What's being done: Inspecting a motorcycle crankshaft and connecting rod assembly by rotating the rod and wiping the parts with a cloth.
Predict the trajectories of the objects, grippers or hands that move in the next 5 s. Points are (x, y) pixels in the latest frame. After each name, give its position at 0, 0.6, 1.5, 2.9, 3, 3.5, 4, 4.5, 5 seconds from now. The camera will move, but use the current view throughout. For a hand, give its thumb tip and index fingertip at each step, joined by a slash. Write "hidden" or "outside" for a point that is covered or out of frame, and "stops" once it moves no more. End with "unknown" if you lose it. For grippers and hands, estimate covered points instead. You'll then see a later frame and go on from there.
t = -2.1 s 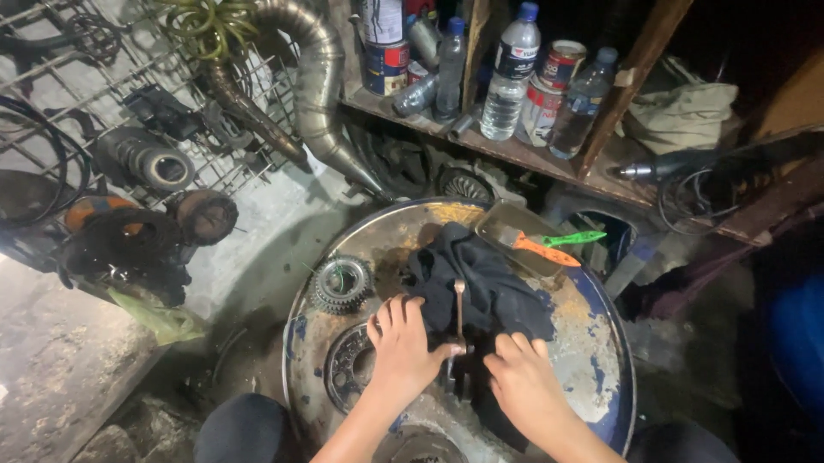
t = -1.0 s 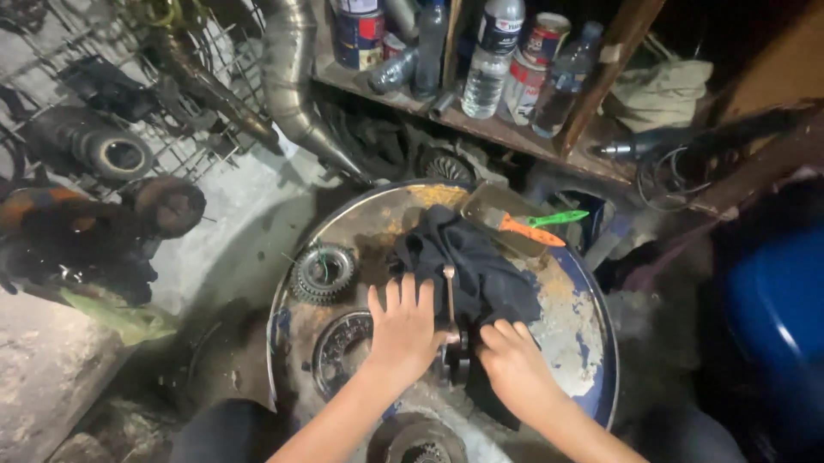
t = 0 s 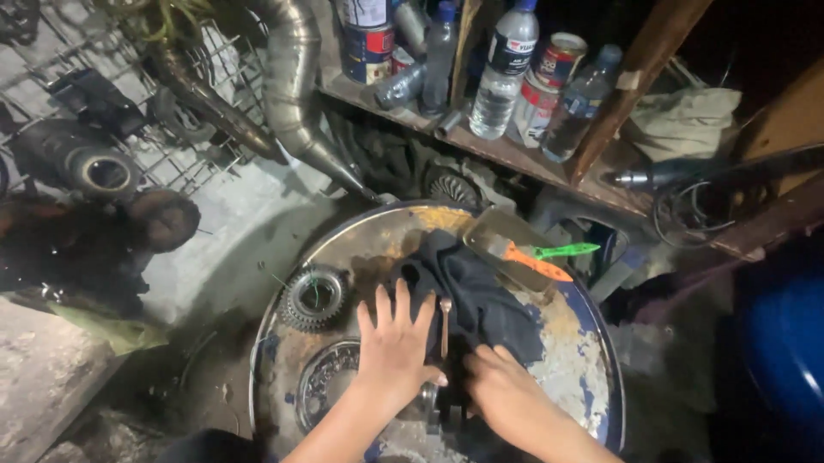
left hand: (443, 382)/(428, 296) (450, 379)/(414, 303) (450, 383)/(412, 309) (448, 382)/(408, 314) (450, 382)/(408, 314) (447, 380)/(409, 312) (451, 382)/(410, 313) (451, 382)/(404, 310) (449, 382)/(403, 312)
right hand: (469, 405)/(478, 403) (483, 409)/(491, 404) (491, 409)/(498, 408) (484, 414)/(491, 396) (491, 408)/(498, 404) (493, 406)/(501, 408) (489, 414)/(492, 403) (514, 409)/(515, 413) (504, 413)/(507, 407)

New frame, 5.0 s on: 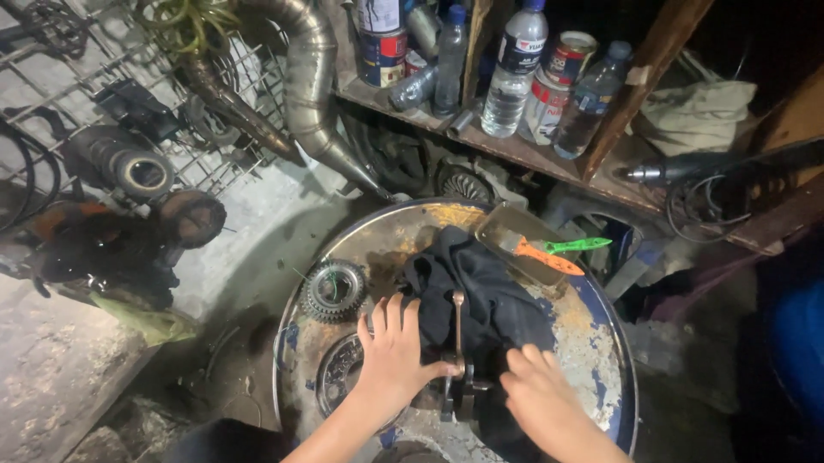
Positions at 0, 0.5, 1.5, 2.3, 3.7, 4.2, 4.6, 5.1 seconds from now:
right hand: (513, 401)/(516, 396) (509, 403)/(511, 393) (509, 401)/(510, 398) (505, 408)/(498, 383) (497, 402)/(505, 396) (500, 402)/(508, 392) (494, 402)/(502, 399) (511, 403)/(518, 396)

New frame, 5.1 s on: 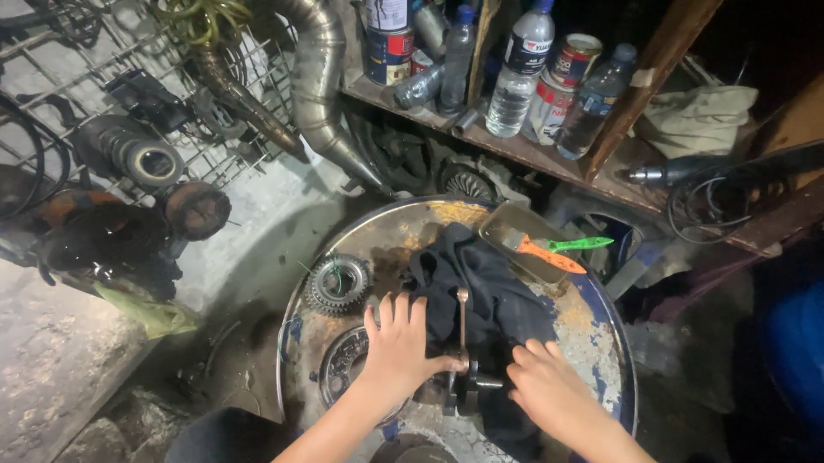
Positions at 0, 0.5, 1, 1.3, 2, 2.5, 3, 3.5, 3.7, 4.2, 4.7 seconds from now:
right hand: (514, 396)/(521, 390) (502, 398)/(507, 393) (495, 396)/(506, 393) (494, 394)/(498, 387) (485, 377)/(490, 373) (489, 395)/(499, 394) (493, 394)/(499, 396) (493, 394)/(498, 396) (493, 397)/(493, 392) (500, 385)/(489, 362) (493, 395)/(502, 393)

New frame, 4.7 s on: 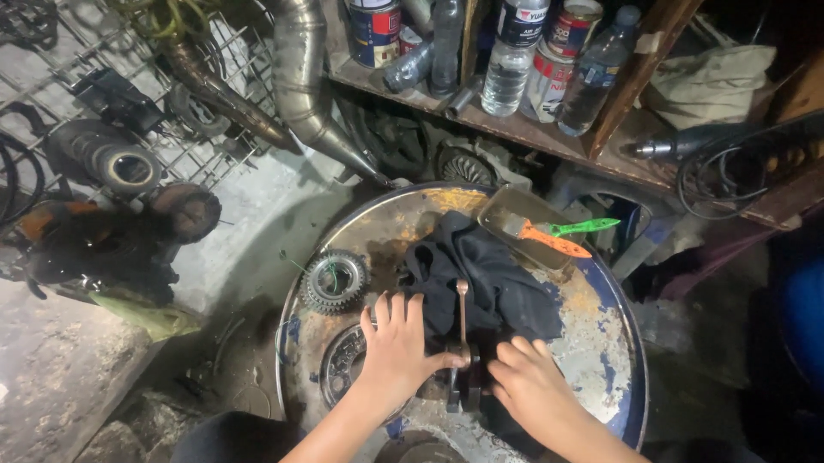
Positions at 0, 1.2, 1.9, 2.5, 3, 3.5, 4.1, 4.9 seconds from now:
right hand: (496, 390)/(506, 389) (490, 393)/(492, 371) (491, 384)/(504, 396) (489, 377)/(507, 395) (494, 385)/(504, 390) (490, 380)/(506, 398) stops

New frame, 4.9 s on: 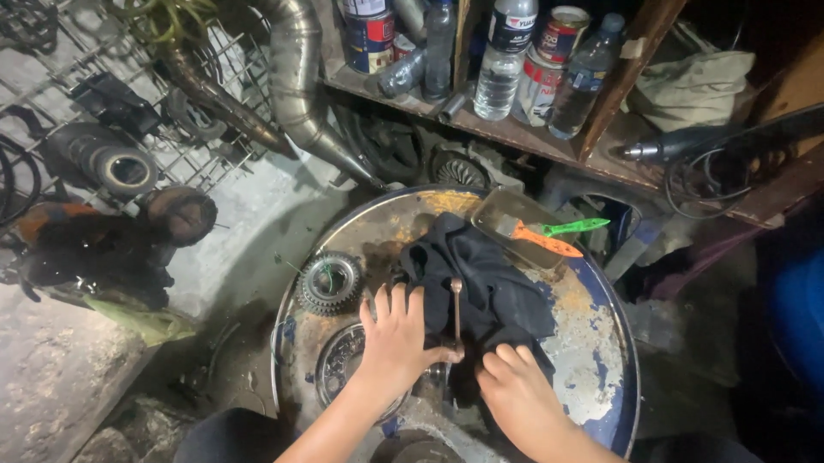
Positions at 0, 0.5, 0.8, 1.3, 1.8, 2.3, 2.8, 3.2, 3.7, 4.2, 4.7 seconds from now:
right hand: (486, 380)/(495, 395) (488, 381)/(495, 392) (486, 377)/(495, 391) (483, 371)/(494, 378) (485, 372)/(491, 379) (490, 421)/(486, 397) (484, 406)/(486, 399) (500, 401)/(486, 383) (497, 405)/(489, 391) (494, 409)/(492, 401) (484, 399)/(490, 394)

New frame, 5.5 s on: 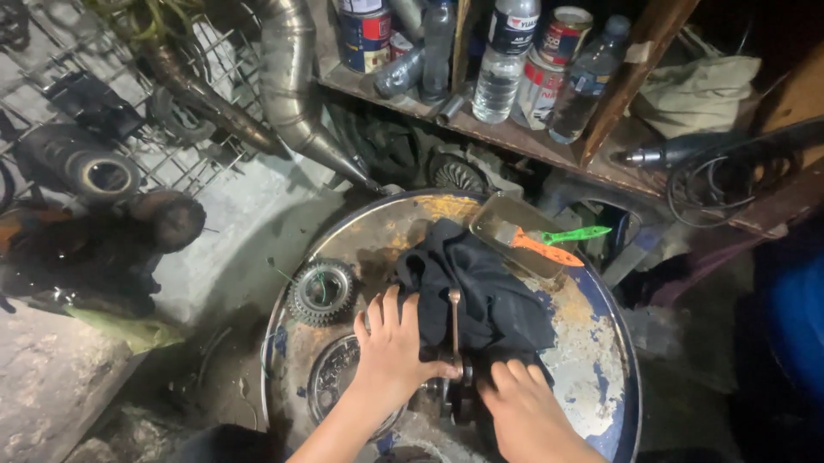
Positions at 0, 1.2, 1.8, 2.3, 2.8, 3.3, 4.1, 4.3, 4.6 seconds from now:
right hand: (499, 406)/(490, 404) (498, 418)/(486, 409) (501, 418)/(491, 411) (501, 415)/(499, 413) (489, 425)/(484, 405) (495, 428)/(494, 406) (505, 409)/(509, 400) (500, 413)/(507, 404) (498, 393)/(507, 404)

